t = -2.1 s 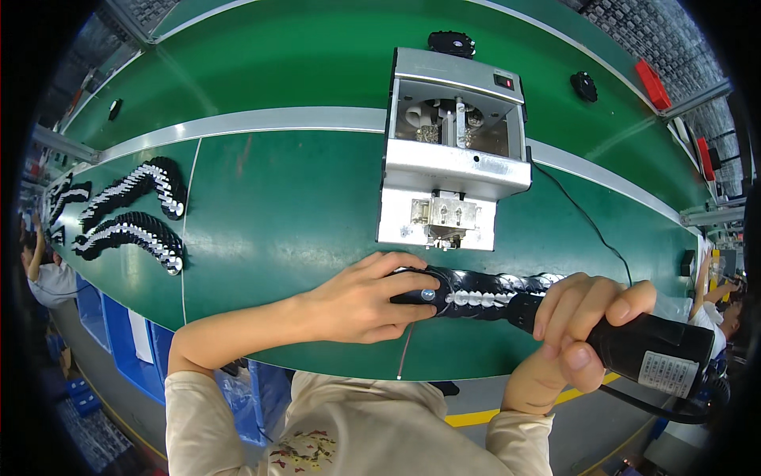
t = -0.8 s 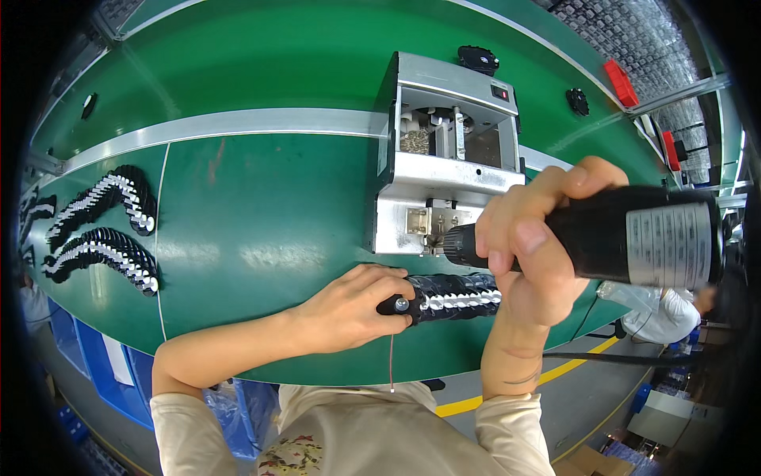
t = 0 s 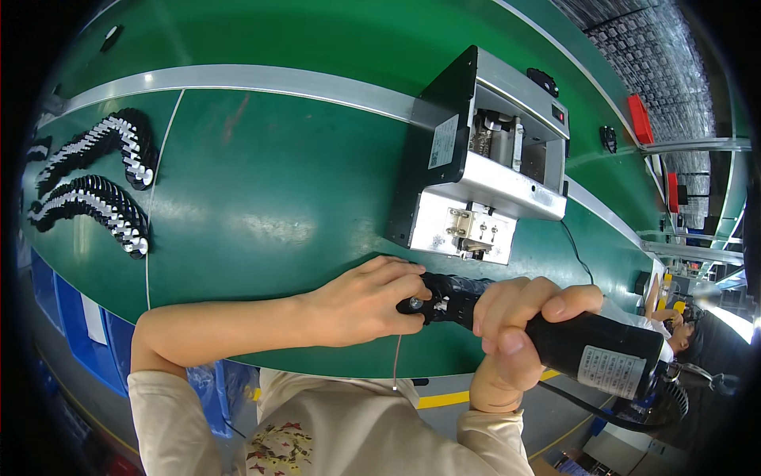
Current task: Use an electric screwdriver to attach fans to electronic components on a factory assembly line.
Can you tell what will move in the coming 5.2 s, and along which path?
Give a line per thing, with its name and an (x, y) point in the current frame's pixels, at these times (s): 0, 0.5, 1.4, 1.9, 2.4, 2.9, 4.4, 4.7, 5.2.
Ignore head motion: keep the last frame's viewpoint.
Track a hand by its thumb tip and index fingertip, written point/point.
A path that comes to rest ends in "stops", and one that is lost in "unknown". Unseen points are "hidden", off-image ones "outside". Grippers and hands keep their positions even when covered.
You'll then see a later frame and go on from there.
black electric screwdriver: (559, 337) (541, 357) (585, 350) (541, 380) (536, 385) (606, 373) (590, 366) (596, 372) (601, 370)
black oval component with red wire: (414, 297) (414, 298) (411, 293) (410, 293) (413, 293) (346, 181) (522, 52) stops
black oval component with red wire: (112, 38) (112, 38) (112, 38) (112, 38) (112, 38) (112, 38) (295, 210) (334, 248) (429, 295)
left hand: (401, 326)/(412, 322) (399, 324)/(414, 323) (397, 318)/(412, 315) (400, 320)/(412, 316) (393, 325)/(414, 317) (299, 186)/(328, 159) (266, 195)/(272, 174) (300, 271)/(305, 263) (397, 319)/(422, 313)
right hand: (499, 332)/(556, 305) (477, 345)/(542, 319) (548, 347)/(608, 311) (472, 367)/(534, 350) (473, 376)/(529, 358) (574, 381)/(628, 347) (549, 373)/(589, 336) (545, 381)/(592, 347) (545, 383)/(595, 351)

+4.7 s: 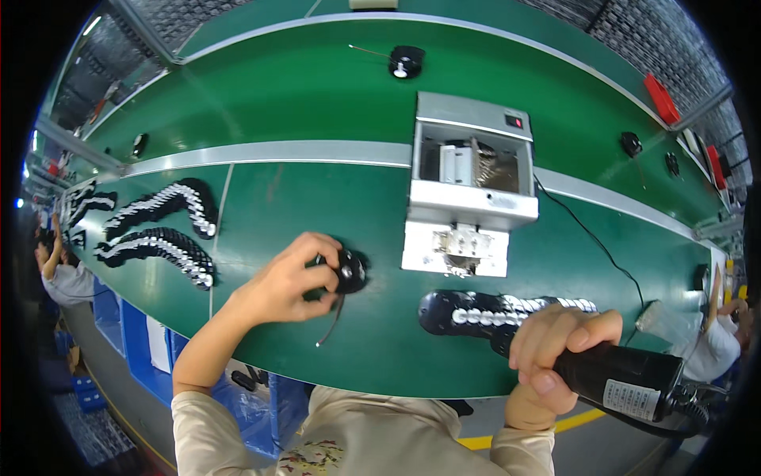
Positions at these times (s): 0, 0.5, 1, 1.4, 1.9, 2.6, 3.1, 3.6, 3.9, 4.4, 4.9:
black electric screwdriver: (589, 369) (590, 365) (595, 363) (591, 276) (558, 288) (514, 324) (503, 345) (578, 267) (546, 249) (513, 354) (484, 390)
black oval component with red wire: (342, 271) (426, 307) (437, 308) (428, 311) (417, 311) (421, 312) (423, 312) (426, 315) (427, 315) (432, 317) (436, 319)
left hand: (331, 298)/(331, 288) (417, 338)/(438, 331) (428, 337)/(440, 331) (425, 343)/(437, 332) (415, 342)/(432, 334) (416, 341)/(429, 333) (420, 341)/(427, 334) (416, 341)/(429, 335) stops
right hand: (527, 380)/(579, 340) (527, 382)/(577, 343) (544, 397)/(598, 337) (562, 267)/(619, 176) (507, 285)/(566, 233) (471, 327)/(522, 289) (439, 336)/(475, 313) (562, 258)/(620, 165) (511, 244)/(554, 170) (478, 360)/(535, 328) (432, 380)/(477, 363)

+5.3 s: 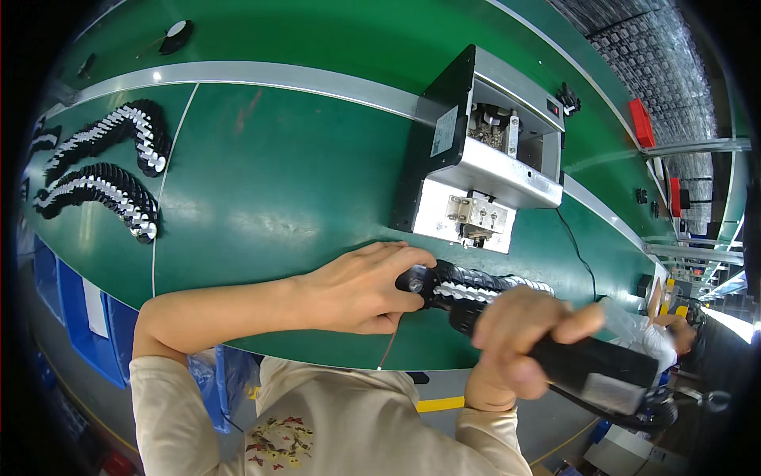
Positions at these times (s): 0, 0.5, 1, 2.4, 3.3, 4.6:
black electric screwdriver: (556, 355) (602, 343) (601, 345) (600, 343) (634, 278) (541, 324)
black oval component with red wire: (413, 280) (342, 147) (559, 100) stops
black oval component with red wire: (176, 36) (176, 36) (207, 29) (441, 286) (438, 286) (411, 277)
left hand: (394, 314)/(411, 304) (319, 158)/(349, 117) (214, 40)/(202, 37) (397, 310)/(425, 305) (407, 310)/(415, 303) (397, 312)/(409, 307)
right hand: (511, 368)/(567, 332) (583, 348)/(620, 316) (563, 345)/(596, 312) (550, 347)/(594, 309) (608, 262)/(658, 203) (463, 309)/(521, 284)

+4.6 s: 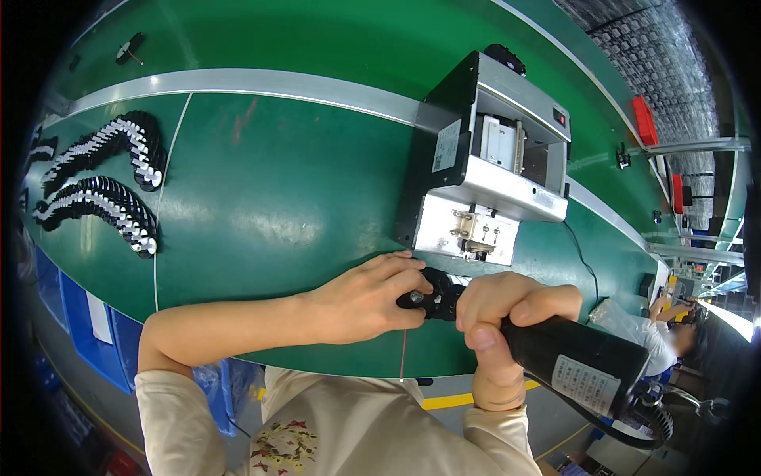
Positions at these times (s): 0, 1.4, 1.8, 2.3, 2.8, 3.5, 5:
black electric screwdriver: (541, 345) (535, 376) (531, 372) (603, 359) (596, 365) (595, 370) (626, 266)
black oval component with red wire: (414, 294) (413, 295) (414, 296) (364, 307) (530, 75) stops
black oval component with red wire: (130, 48) (130, 48) (130, 48) (130, 48) (130, 48) (394, 287) (426, 300)
left hand: (400, 322)/(412, 317) (403, 321)/(415, 316) (399, 329)/(416, 318) (340, 296)/(374, 285) (189, 44)/(184, 12) (307, 284)/(363, 231) (397, 319)/(421, 315)
right hand: (465, 328)/(523, 306) (477, 367)/(539, 349) (460, 364)/(520, 344) (581, 370)/(634, 335) (552, 369)/(598, 338) (541, 372)/(588, 345) (583, 248)/(628, 199)

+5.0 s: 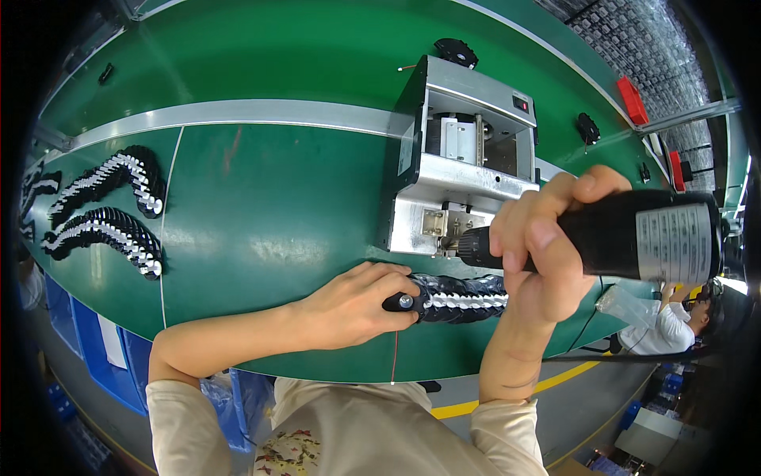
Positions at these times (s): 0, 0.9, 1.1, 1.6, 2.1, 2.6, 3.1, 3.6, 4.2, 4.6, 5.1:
black electric screwdriver: (594, 238) (586, 244) (569, 301) (522, 335) (525, 329) (510, 344) (593, 258) (537, 349) (513, 364) (490, 387) (608, 344)
black oval component with red wire: (402, 297) (401, 296) (397, 298) (398, 297) (399, 296) (397, 296) (399, 299) (400, 299) (399, 299) (399, 299) (389, 312)
left hand: (390, 323)/(412, 317) (391, 324)/(412, 317) (390, 324)/(411, 318) (400, 324)/(411, 320) (396, 326)/(412, 321) (394, 326)/(413, 318) (392, 324)/(413, 317) (398, 324)/(414, 318) (396, 324)/(412, 318) (391, 331)/(409, 320) (362, 337)/(395, 320)
right hand: (541, 225)/(587, 168) (540, 234)/(586, 178) (528, 298)/(585, 255) (465, 328)/(523, 299) (467, 328)/(526, 298) (440, 331)/(490, 303) (551, 241)/(603, 175) (496, 348)/(551, 311) (453, 362)/(510, 337) (428, 378)/(480, 358) (612, 387)/(664, 303)

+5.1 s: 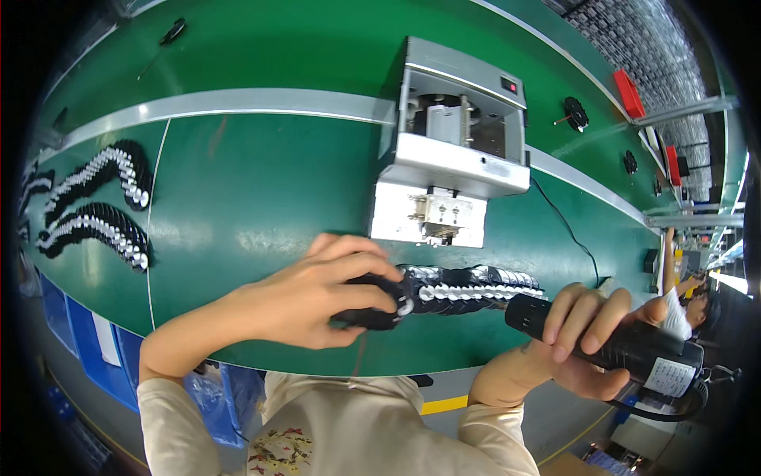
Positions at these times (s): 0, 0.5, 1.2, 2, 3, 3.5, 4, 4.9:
black electric screwdriver: (606, 339) (570, 312) (550, 298) (653, 177) (631, 306) (626, 302) (624, 305) (594, 223)
black oval component with red wire: (373, 302) (377, 33) stops
black oval component with red wire: (174, 31) (174, 31) (174, 31) (174, 31) (340, 299) (397, 292) (397, 289) (380, 290)
left hand: (348, 328)/(382, 312) (271, 159)/(290, 99) (295, 180)/(306, 143) (207, 39)/outside (318, 314)/(336, 288) (385, 319)/(407, 313) (387, 320)/(407, 313) (377, 317)/(395, 313)
right hand: (610, 386)/(665, 298) (512, 322)/(562, 271) (501, 306)/(534, 264) (687, 178)/(687, 131) (609, 312)/(638, 253) (591, 307)/(617, 244) (608, 349)/(645, 254) (552, 225)/(583, 155)

